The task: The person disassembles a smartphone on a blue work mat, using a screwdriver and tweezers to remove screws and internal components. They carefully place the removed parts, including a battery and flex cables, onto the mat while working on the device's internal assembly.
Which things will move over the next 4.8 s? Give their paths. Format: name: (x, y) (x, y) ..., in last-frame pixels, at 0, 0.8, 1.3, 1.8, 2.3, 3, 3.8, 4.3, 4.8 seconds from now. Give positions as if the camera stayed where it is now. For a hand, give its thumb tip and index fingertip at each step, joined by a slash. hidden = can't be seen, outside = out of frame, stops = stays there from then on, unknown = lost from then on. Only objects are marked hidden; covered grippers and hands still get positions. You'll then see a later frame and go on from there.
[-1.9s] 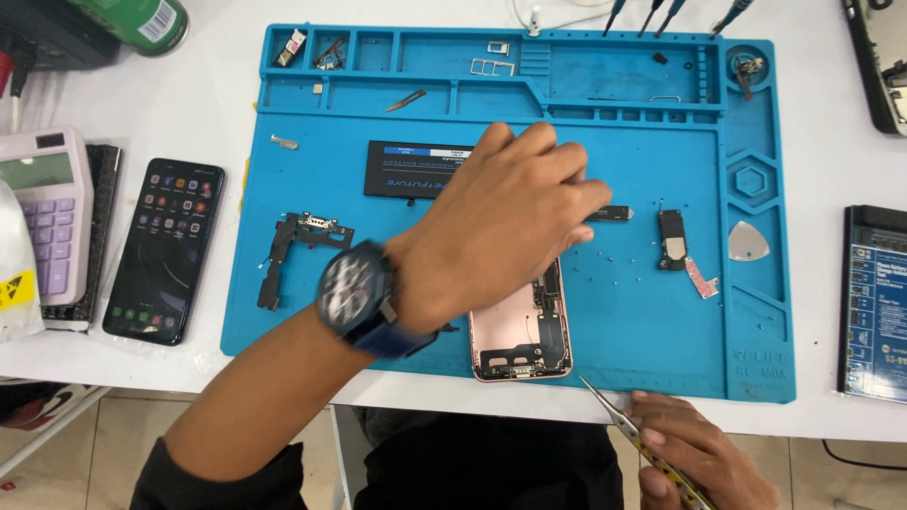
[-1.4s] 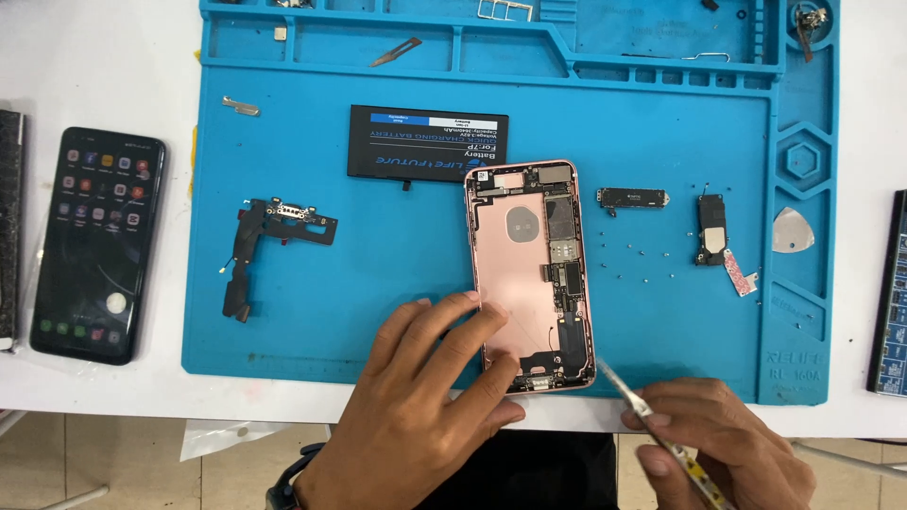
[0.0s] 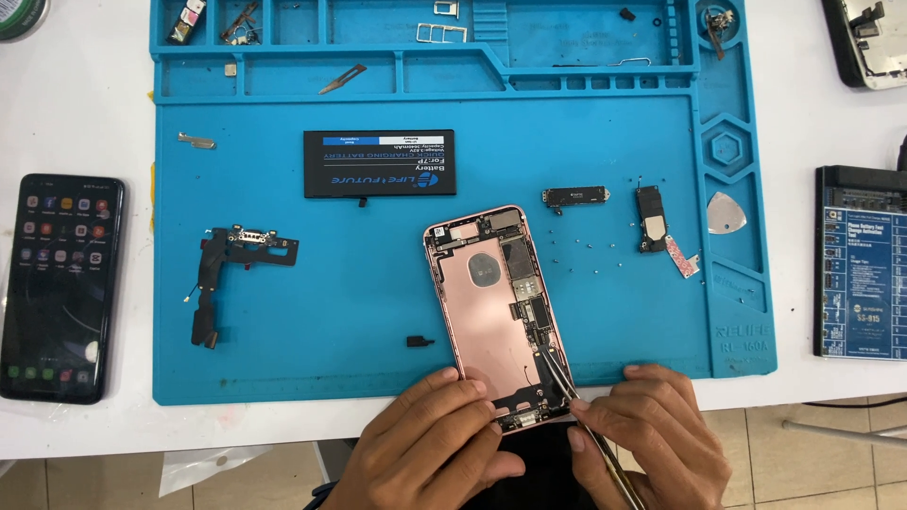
metal tweezers with yellow grip: (595, 439) outside (466, 474) (471, 455) (487, 446) (486, 452) (479, 452) (478, 453) (466, 488)
silver metal screwdriver: outside outside outside outside (637, 369) (602, 396) (575, 382) (570, 363) (595, 369)
left hand: (533, 469)/(500, 433) outside (512, 464)/(468, 414) (528, 459)/(491, 394) (528, 456)/(498, 375) (518, 451)/(494, 379) (527, 455)/(488, 377) (520, 462)/(488, 380) (514, 475)/(478, 408)
right hand: (571, 422)/(576, 410) outside/(545, 472) outside outside (661, 412)/(575, 372) (550, 396)/(633, 405) (541, 405)/(555, 357) (544, 384)/(585, 340) (561, 380)/(638, 353)

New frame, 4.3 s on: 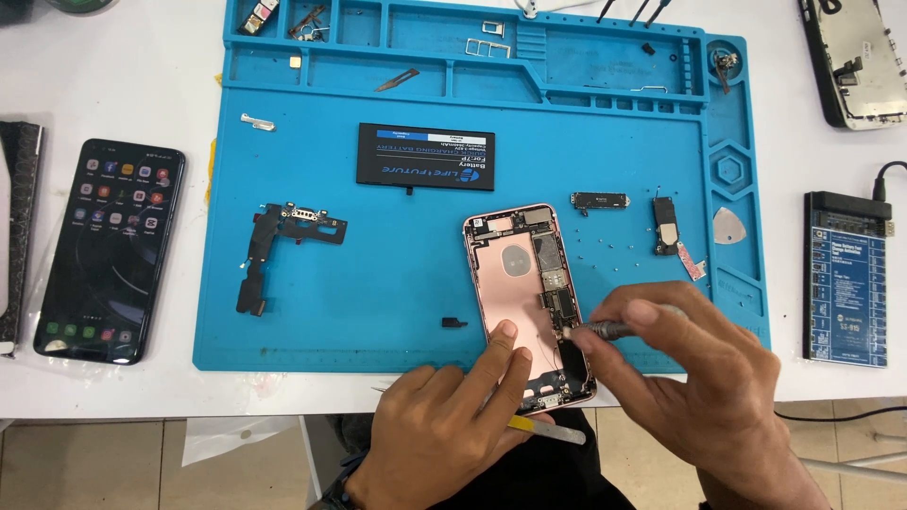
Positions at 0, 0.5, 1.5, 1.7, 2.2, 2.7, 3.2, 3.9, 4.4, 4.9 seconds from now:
metal tweezers with yellow grip: (513, 421) (503, 450) (693, 200) (682, 171) (682, 173) (522, 416) (504, 456) stops
silver metal screwdriver: (612, 330) (671, 356) outside outside outside outside (700, 285) (606, 270) (606, 283) (603, 286)
left hand: (554, 428)/(521, 357) (548, 439)/(515, 379) (702, 173)/(689, 154) (676, 146)/(672, 150) (662, 136)/(669, 150) (581, 388)/(553, 328) (559, 442)/(523, 391) (550, 440)/(516, 391) stops
right hand: (579, 356)/(634, 303) (596, 353)/(685, 308) (745, 341)/outside (743, 345)/outside (743, 345)/(902, 341) (687, 346)/(851, 361) (610, 315)/(707, 284) (596, 307)/(688, 276) (575, 306)/(661, 275) (567, 305)/(641, 274)

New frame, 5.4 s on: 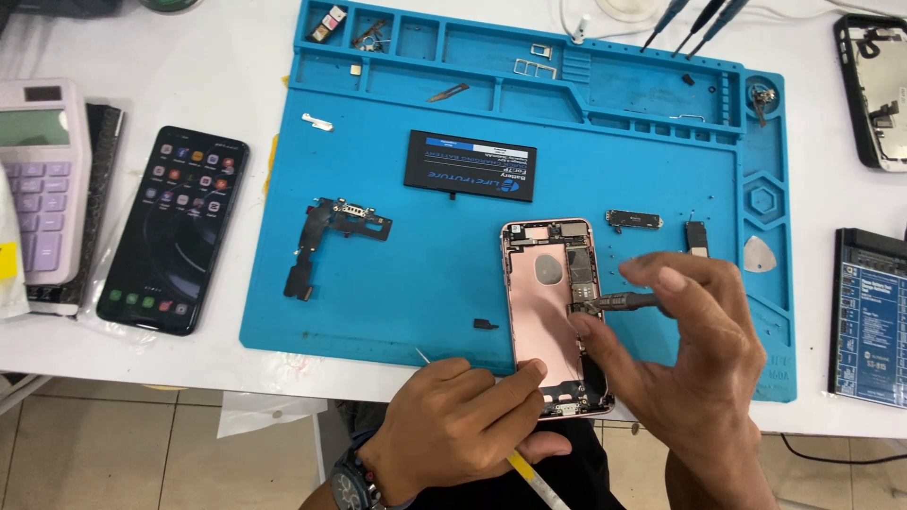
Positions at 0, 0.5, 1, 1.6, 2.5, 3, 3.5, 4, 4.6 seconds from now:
metal tweezers with yellow grip: (516, 460) (512, 463) (513, 444) (624, 406) (710, 177) (552, 260) (377, 358) (377, 364) (705, 434)
silver metal screwdriver: (624, 300) (646, 293) (737, 322) (866, 385) (808, 383) outside outside (795, 9) hidden
left hand: (569, 450)/(532, 404) (568, 455)/(525, 408) (554, 388)/(550, 359) (665, 355)/(643, 347) (712, 169)/(727, 172) (559, 281)/(546, 245) (394, 365)/(409, 341) (407, 363)/(414, 337) (647, 412)/(660, 385)
right hand: (596, 312)/(666, 280) (602, 303)/(682, 263) (666, 317)/(824, 312) (792, 364)/outside (763, 376)/outside outside outside (776, 24)/outside (667, 428)/(678, 408)

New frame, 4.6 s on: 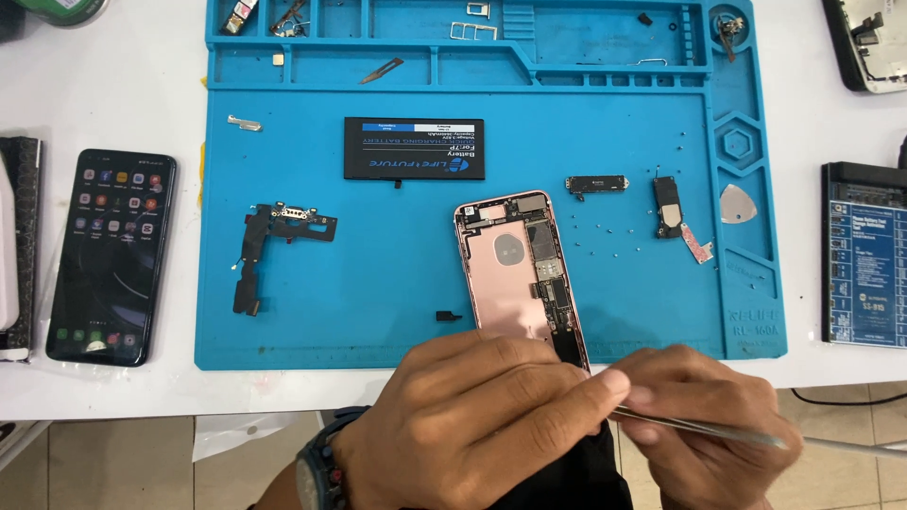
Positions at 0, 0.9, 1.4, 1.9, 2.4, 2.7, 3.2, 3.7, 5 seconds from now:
rose gold open phone housing: (519, 290) (514, 338) (477, 337) (474, 335) (443, 396) (369, 358) (458, 392) (459, 390) (459, 402)
metal tweezers with yellow grip: (666, 421) (751, 428) (710, 420) (760, 346) (576, 297) (591, 291) (839, 108) (799, 133) hidden
left hand: (592, 409)/(603, 379) (496, 396)/(527, 284) (521, 393)/(460, 287) (520, 402)/(469, 289) (425, 428)/(411, 344) (407, 450)/(310, 310) (481, 467)/(442, 348) (456, 444)/(441, 348) (488, 479)/(439, 363)
right hand: (635, 411)/(647, 389) (754, 443)/(774, 425) (680, 409)/(687, 372) (708, 346)/(697, 349) (580, 324)/(590, 300) (604, 311)/(621, 291) (819, 143)/(846, 151) (791, 143)/(819, 170) outside

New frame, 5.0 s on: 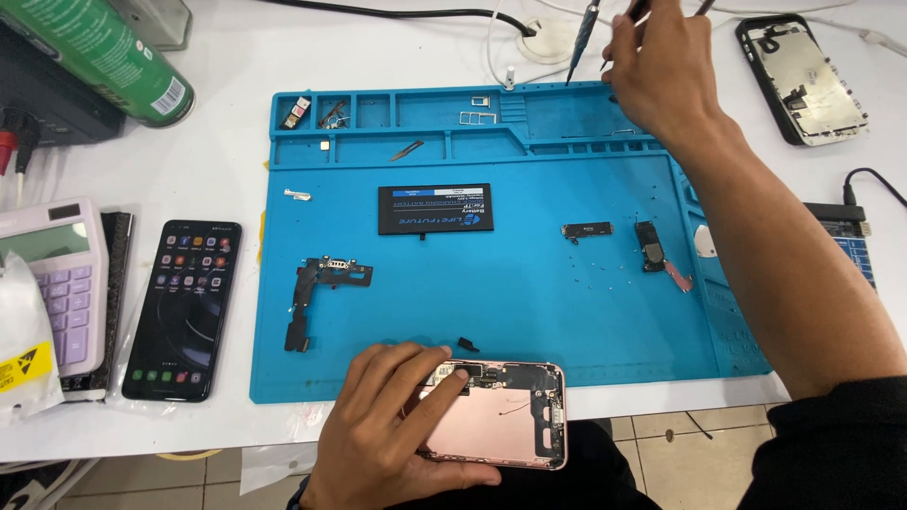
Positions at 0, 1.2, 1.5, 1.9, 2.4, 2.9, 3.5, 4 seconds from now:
rose gold open phone housing: (479, 412) (519, 401) (515, 399) (513, 395) stops
black screwdriver with magenta cap: (633, 14) (657, 347) (614, 341) (597, 333) (623, 338) stops
left hand: (509, 478)/(460, 380) (552, 458)/(499, 369) (550, 453)/(499, 365) (547, 448)/(495, 362) (541, 441)/(490, 357) (535, 433)/(485, 358) (532, 434)/(485, 360) (540, 439)/(486, 357)
right hand: (614, 28)/(620, 16) (623, 361)/(697, 334) (591, 356)/(640, 312) (581, 347)/(600, 309) (608, 361)/(643, 316) (587, 358)/(642, 315) (584, 354)/(635, 305) (603, 354)/(648, 313)

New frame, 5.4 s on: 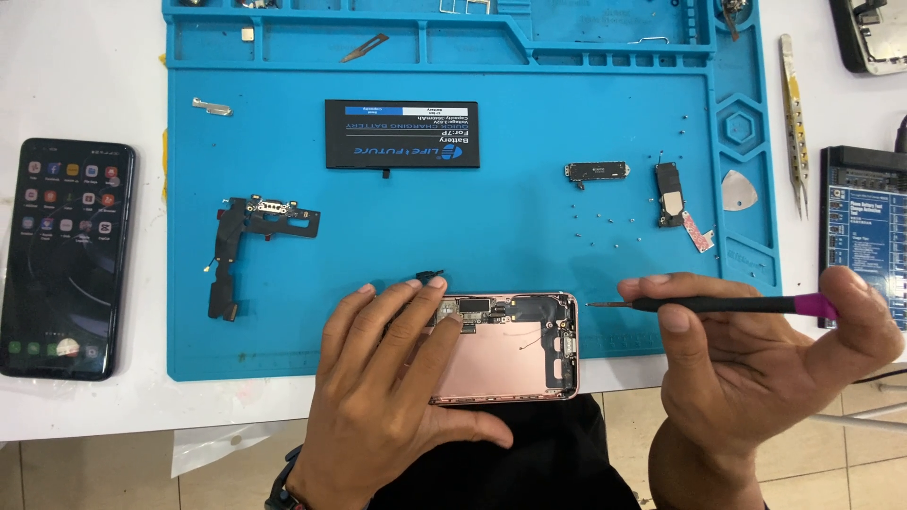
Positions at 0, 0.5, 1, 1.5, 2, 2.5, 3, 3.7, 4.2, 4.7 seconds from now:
rose gold open phone housing: (482, 347) (476, 355) (512, 356) (512, 356) (512, 356) (512, 356) (512, 356) (479, 354) (473, 375) (477, 455)
black screwdriver with magenta cap: (716, 305) (744, 334) (828, 352) (822, 346) (830, 355) (829, 356) (828, 357) (692, 432) (583, 480) (616, 396)
left hand: (525, 439)/(453, 327) (602, 375)/(580, 356) (663, 292)/(599, 279) (706, 105)/(705, 97) (720, 218)/(700, 234) (690, 224)/(723, 245) (674, 218)/(702, 260) (446, 409)/(447, 347) (463, 440)/(431, 340) outside/(407, 454)
right hand: (679, 299)/(813, 285) (715, 329)/(844, 316) (796, 337)/outside (789, 335)/outside (797, 351)/outside (799, 352)/outside (799, 352)/outside (645, 451)/(654, 434) (545, 469)/(561, 478) (619, 403)/(607, 394)

